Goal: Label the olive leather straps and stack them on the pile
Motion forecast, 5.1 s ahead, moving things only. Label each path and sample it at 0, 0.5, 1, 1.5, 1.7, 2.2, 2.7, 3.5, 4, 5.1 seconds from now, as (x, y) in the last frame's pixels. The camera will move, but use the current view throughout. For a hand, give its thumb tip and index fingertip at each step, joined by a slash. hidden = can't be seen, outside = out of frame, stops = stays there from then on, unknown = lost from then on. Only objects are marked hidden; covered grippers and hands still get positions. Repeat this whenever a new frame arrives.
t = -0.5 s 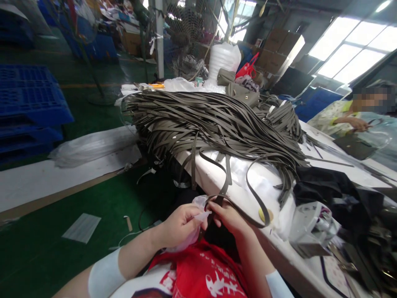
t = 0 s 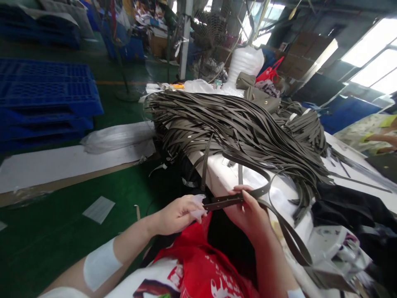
pair of olive leather straps: (239, 198) (238, 196) (239, 196) (239, 197) (239, 196) (226, 201) (219, 209) (227, 207) (215, 192) (215, 196)
long translucent plastic sleeve: (197, 209) (191, 210) (192, 213) (192, 214) (192, 214) (194, 218) (194, 203) (194, 212) (200, 202) (189, 211)
left hand: (204, 215)/(202, 228) (195, 216)/(191, 231) (196, 218)/(192, 237) (194, 216)/(198, 231) (193, 217)/(198, 232) (196, 221)/(202, 237) (199, 207)/(199, 216) (199, 218)/(197, 224) (204, 204)/(209, 209) (200, 202)/(203, 212)
right hand: (244, 191)/(238, 188) (247, 189)/(238, 190) (247, 190)/(237, 189) (248, 189)/(239, 190) (248, 189)/(238, 189) (234, 190)/(226, 192) (220, 200)/(214, 200) (243, 195)/(233, 202) (214, 194)/(211, 197) (217, 195)/(214, 193)

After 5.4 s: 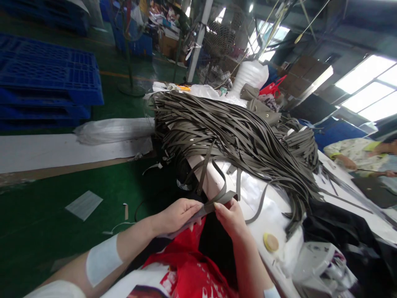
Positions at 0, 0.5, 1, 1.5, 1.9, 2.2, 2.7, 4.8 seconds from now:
pair of olive leather straps: (215, 202) (218, 203) (217, 200) (224, 200) (225, 200) (224, 201) (227, 203) (237, 202)
long translucent plastic sleeve: (186, 223) (194, 217) (192, 215) (198, 213) (202, 213) (203, 213) (209, 214) (218, 209)
left hand: (204, 206)/(203, 222) (202, 207)/(198, 223) (199, 203)/(205, 210) (202, 204)/(199, 218) (208, 200)/(204, 214) (208, 202)/(210, 212) (215, 203)/(213, 215) unknown
right hand: (214, 205)/(217, 206) (232, 189)/(227, 180) (227, 191)/(226, 183) (238, 187)/(235, 180) (212, 198)/(207, 190) (237, 191)/(228, 183) (216, 202)/(208, 194) (245, 194)/(226, 186)

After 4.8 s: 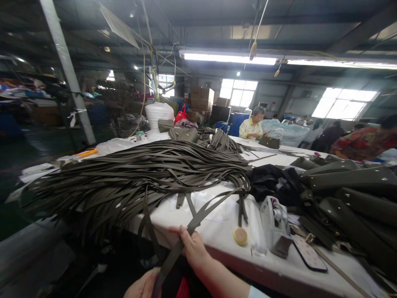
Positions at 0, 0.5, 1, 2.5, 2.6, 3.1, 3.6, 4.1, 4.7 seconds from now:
pair of olive leather straps: (183, 240) (182, 247) (184, 243) (213, 191) (215, 192) (224, 150) (215, 155) (201, 157) (177, 204)
long translucent plastic sleeve: (164, 272) (166, 269) (171, 271) (209, 203) (211, 201) (215, 168) (210, 166) (188, 199) (175, 211)
right hand: (182, 227)/(169, 232) (190, 219)/(178, 223) (179, 238)/(162, 245) (217, 182)/(201, 177) (230, 165)/(213, 162) (216, 152)/(195, 152) (219, 135)/(202, 135) (205, 114)/(191, 118) (180, 121)/(170, 119)

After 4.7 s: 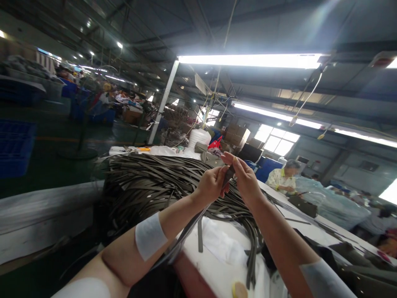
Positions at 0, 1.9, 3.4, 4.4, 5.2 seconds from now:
pair of olive leather straps: (202, 212) (225, 192) (217, 198) stops
long translucent plastic sleeve: (198, 217) (225, 192) (217, 198) stops
left hand: (229, 167)/(228, 184) (170, 157)/(167, 155) (186, 289)/(189, 290) (174, 292)/(178, 297) (183, 223)/(179, 208)

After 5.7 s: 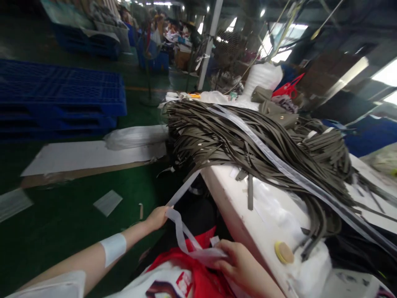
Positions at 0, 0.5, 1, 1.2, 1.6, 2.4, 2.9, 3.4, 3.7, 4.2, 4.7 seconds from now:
long translucent plastic sleeve: (178, 223) (168, 248) (219, 244) (215, 239) (207, 240) (231, 236) (224, 267) (222, 260) (224, 258) (241, 235) (249, 234)
left hand: (177, 210)/(173, 219) (152, 232)/(145, 243) (217, 250)/(207, 248) (207, 235)/(200, 231) (201, 240)/(207, 226) (222, 252)/(215, 249) (224, 253)/(215, 263) (208, 244)/(204, 268) (207, 255)/(204, 262) (243, 252)/(233, 255) (254, 252)/(238, 254)
right hand: (219, 267)/(214, 263) (210, 250)/(212, 254) (223, 268)/(222, 260) (229, 281)/(226, 272) (230, 258)/(231, 263) (243, 253)/(242, 255) (240, 266)/(243, 270) (245, 259)/(247, 263) (246, 257)/(247, 260) (246, 235)/(245, 235) (253, 229)/(252, 238)

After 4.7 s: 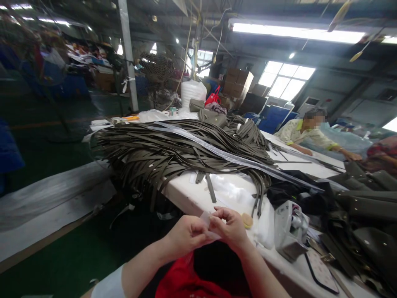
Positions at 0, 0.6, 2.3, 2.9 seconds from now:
long translucent plastic sleeve: (209, 223) (203, 213) hidden hidden
olive leather strap: hidden hidden (208, 162) (211, 186)
left hand: (214, 236)/(206, 247) (208, 223)/(207, 229) unknown
right hand: (211, 218)/(213, 225) (210, 226)/(211, 228) (216, 174)/(217, 173) (229, 183)/(227, 184)

